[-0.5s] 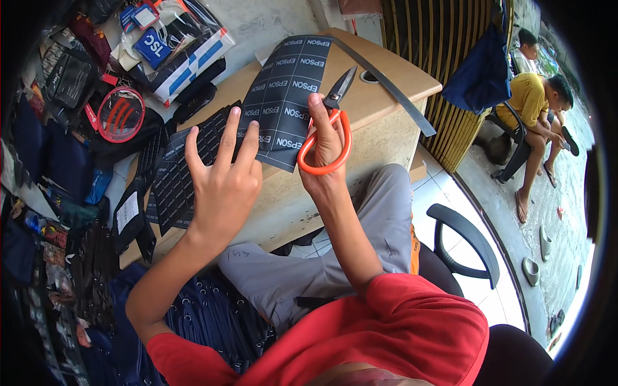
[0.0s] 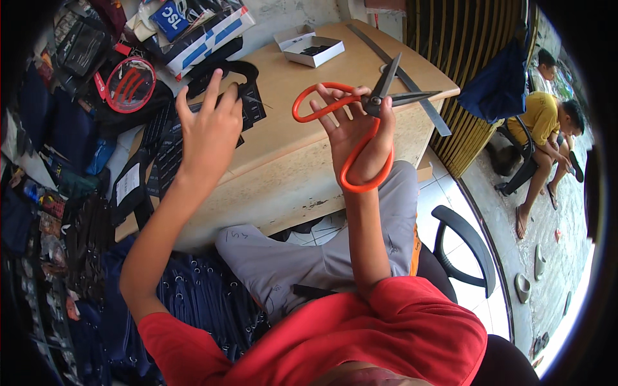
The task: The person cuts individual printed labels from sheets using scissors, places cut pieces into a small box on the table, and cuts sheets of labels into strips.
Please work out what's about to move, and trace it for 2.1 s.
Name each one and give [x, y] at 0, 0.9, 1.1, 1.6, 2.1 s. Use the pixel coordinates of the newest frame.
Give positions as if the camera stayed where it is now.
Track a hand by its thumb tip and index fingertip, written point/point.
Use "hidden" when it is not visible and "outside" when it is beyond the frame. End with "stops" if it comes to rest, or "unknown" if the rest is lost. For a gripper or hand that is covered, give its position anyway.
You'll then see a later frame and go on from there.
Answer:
orange-handled scissors: [367, 111] [351, 120] [321, 133] [316, 140] [353, 124]
black EPSON label sheet: [241, 98] [207, 103] stops
black EPSON label strip: hidden [220, 95] [223, 149] [254, 167] [269, 135]
left hand: [227, 111]/[228, 100] [217, 92]/[229, 102] [232, 116]/[238, 133] [264, 181]/[252, 175] [221, 162]/[221, 163]
right hand: [391, 98]/[355, 92] [348, 110]/[335, 108] [313, 122]/[302, 122] [299, 138]/[296, 136] [337, 119]/[339, 111]

